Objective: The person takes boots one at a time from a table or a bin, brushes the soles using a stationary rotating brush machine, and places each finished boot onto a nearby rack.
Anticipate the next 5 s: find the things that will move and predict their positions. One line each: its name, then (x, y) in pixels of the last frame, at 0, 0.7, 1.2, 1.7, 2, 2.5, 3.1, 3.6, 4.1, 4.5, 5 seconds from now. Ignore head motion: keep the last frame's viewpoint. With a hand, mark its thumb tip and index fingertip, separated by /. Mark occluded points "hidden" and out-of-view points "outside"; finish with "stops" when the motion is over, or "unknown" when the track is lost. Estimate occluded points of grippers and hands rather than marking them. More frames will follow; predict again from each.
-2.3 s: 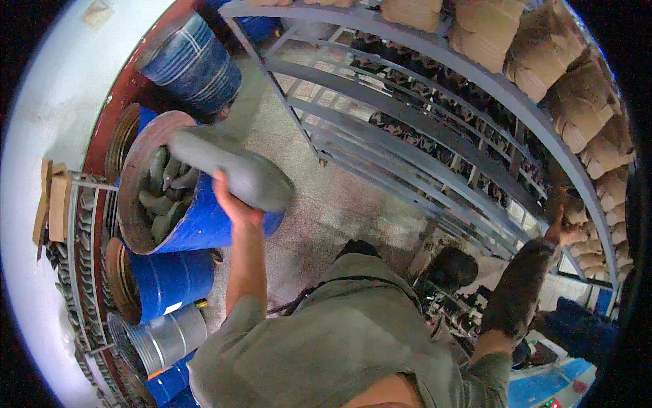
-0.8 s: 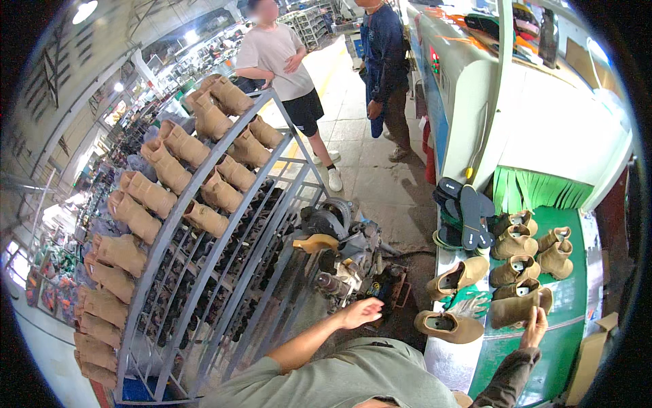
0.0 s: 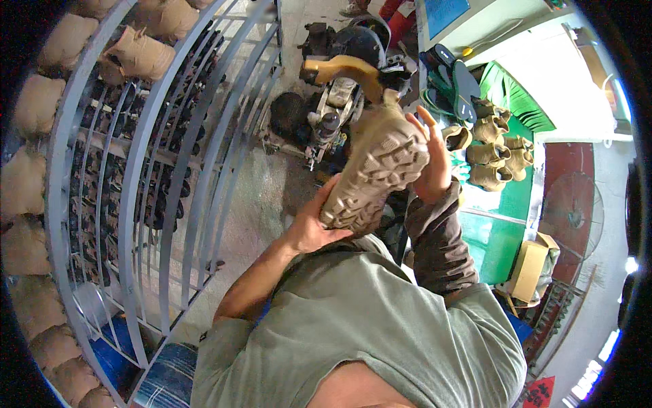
tan boot: (373, 168) (339, 148) (332, 147) (316, 155) (313, 160) (320, 161) (330, 169) (359, 207) (331, 201) (111, 98) (137, 93)
gray shoe last: hidden hidden hidden hidden hidden hidden hidden (360, 132) (371, 138) (188, 312) outside
left hand: (353, 234)/(341, 175) (338, 204)/(318, 154) (336, 179)/(324, 139) (316, 186)/(314, 146) (313, 194)/(309, 147) (335, 205)/(310, 156) (351, 189)/(336, 164) (322, 176)/(326, 159) (376, 143)/(382, 128) (230, 345)/(197, 289) (184, 401)/(175, 388)
right hand: (436, 128)/(416, 111) (366, 88)/(371, 91) (329, 64)/(334, 58) (324, 87)/(330, 70) (321, 102)/(322, 74) (317, 155)/(328, 102) (316, 112)/(337, 97) (374, 219)/(380, 204) (363, 193)/(364, 175) (151, 81)/(148, 58) (277, 125)/(265, 106)

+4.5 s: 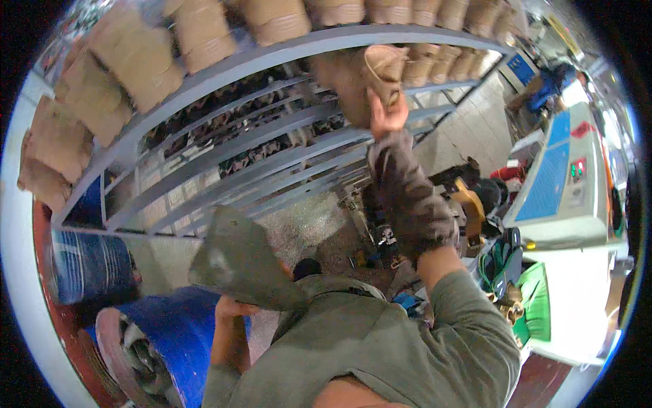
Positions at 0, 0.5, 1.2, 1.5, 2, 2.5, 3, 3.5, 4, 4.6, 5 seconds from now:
tan boot: (365, 80) (387, 102) (417, 136) stops
gray shoe last: (242, 260) (117, 326) hidden hidden hidden hidden hidden hidden hidden hidden hidden
tan boot: hidden hidden outside outside outside outside (454, 361) (431, 335) (428, 324) (434, 312) (426, 315)
left hand: (256, 316)/(268, 253) (112, 304)/(115, 287) (368, 326)/(382, 322) (398, 353)/(410, 355) (371, 323)/(380, 322) outside (406, 380)/(440, 341) (394, 362)/(412, 321) (403, 349)/(420, 309) (425, 332)/(428, 296) (414, 333)/(423, 301)
right hand: (373, 97)/(385, 82) (417, 209)/(428, 194) (389, 383)/(396, 379) (359, 395)/(365, 394) outside outside (499, 354)/(497, 339) (475, 332)/(474, 315) (472, 310)/(474, 306) (478, 273)/(484, 270) (467, 282)/(475, 275)

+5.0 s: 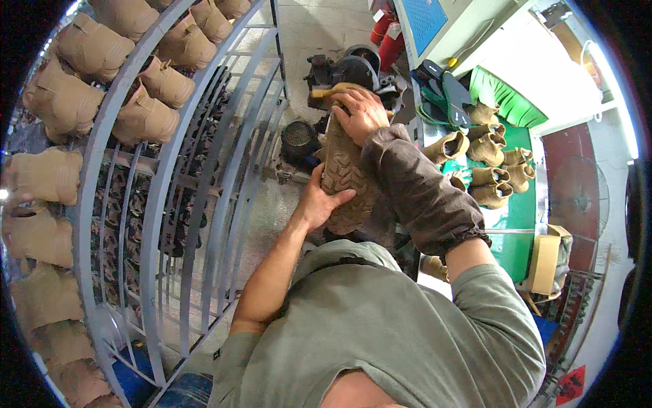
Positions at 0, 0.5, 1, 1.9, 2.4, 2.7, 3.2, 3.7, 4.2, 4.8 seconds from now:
tan boot: (346, 168) (340, 177) (339, 169) (365, 182) (387, 221) (326, 210) (137, 158) hidden hidden (129, 162)
gray shoe last: hidden hidden hidden (343, 121) (379, 142) (378, 141) (225, 334) outside hidden hidden
tan boot: (434, 268) (434, 268) (434, 268) (434, 268) (434, 268) (434, 268) (434, 268) (434, 268) (434, 268) (451, 268)
left hand: (353, 193)/(333, 163) (346, 203)/(324, 167) (358, 208)/(331, 175) (376, 230)/(351, 197) (373, 144)/(376, 138) (387, 136)/(393, 137) (266, 357)/(239, 329) outside (315, 248)/(312, 229) (351, 236)/(355, 218)
right hand: (335, 108)/(336, 95) (334, 125)/(332, 103) (332, 159)/(332, 121) (370, 176)/(379, 139) (393, 230)/(391, 210) (374, 208)/(370, 189) (151, 155)/(149, 133) (240, 167)/(231, 148) (409, 245)/(413, 232) (431, 274)/(437, 272)

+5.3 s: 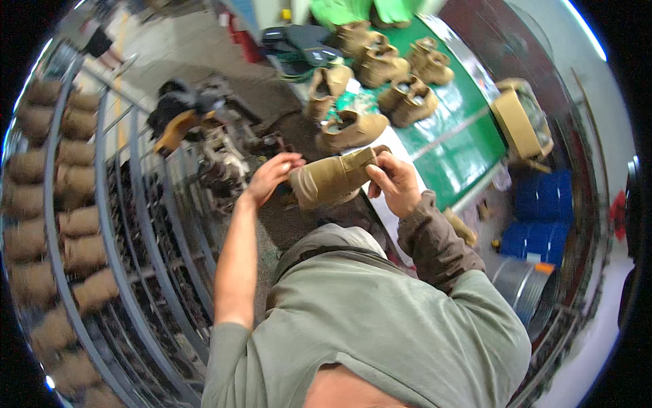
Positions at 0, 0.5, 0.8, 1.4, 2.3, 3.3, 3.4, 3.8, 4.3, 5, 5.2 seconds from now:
tan boot: (334, 177) (270, 174) (242, 190) (228, 173) (214, 191) (238, 182) (237, 185) (275, 203) (286, 215) (104, 319) (105, 322)
gray shoe last: hidden hidden hidden hidden hidden hidden hidden (231, 150) (229, 152) outside outside
left hand: (288, 165)/(299, 157) (279, 259)/(253, 209) (261, 237)/(228, 214) (230, 198)/(221, 186) (221, 210)/(213, 189) (251, 197)/(226, 184) (252, 198)/(229, 186) (265, 234)/(238, 207) (210, 159)/(224, 142) outside outside
right hand: (368, 169)/(366, 170) (239, 98)/(224, 118) (216, 142)/(211, 144) (178, 121)/(188, 115) (177, 149)/(168, 136) (182, 142)/(192, 123) (184, 151)/(193, 131) (289, 202)/(280, 175) (291, 190)/(282, 184) (103, 316)/(92, 303) (146, 307)/(126, 295)

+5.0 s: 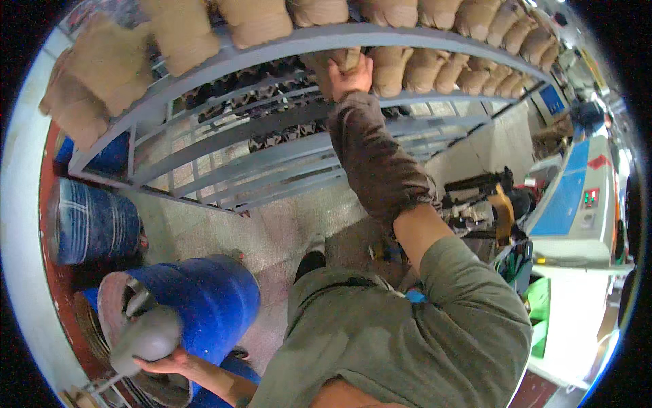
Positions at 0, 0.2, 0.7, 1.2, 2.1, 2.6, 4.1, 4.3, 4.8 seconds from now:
tan boot: (463, 324) (463, 324) (463, 324) (471, 336) (467, 262) (465, 243) (462, 241) (461, 246) (462, 254)
left hand: (135, 354)/(133, 334) (144, 289)/(147, 276) (373, 257)/(387, 242) (418, 282)/(430, 274) (426, 287)/(440, 247) (453, 264)/(454, 233) (431, 270)/(442, 236) (439, 272)/(441, 254) (449, 280)/(451, 260)
right hand: (330, 62)/(348, 52) (342, 132)/(363, 111) (440, 313)/(456, 314) (473, 335)/(474, 336) (513, 258)/(502, 241) (501, 203)/(504, 204) (466, 231)/(495, 213) (474, 218)/(499, 211) (486, 193)/(495, 186)

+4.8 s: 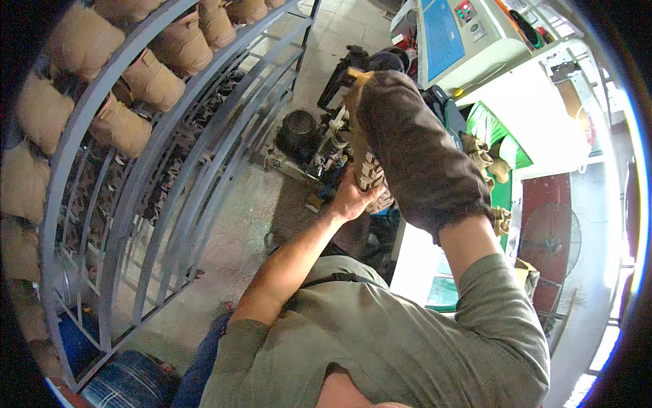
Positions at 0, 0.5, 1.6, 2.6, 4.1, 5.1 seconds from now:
tan boot: (369, 163) (386, 172) (318, 202) (72, 210) stops
tan boot: (442, 165) (442, 165) (442, 165) (442, 165) (375, 184) (329, 151)
left hand: (381, 191)/(368, 171) (383, 198)/(367, 172) (392, 149)/(378, 138) (215, 280)/(208, 270) (350, 241)/(347, 177) (337, 174)/(322, 144)
right hand: (346, 89)/(351, 74) (375, 103)/(373, 78) (360, 205)/(352, 186) (214, 241)/(195, 222) (430, 124)/(407, 114) (329, 68)/(337, 66)

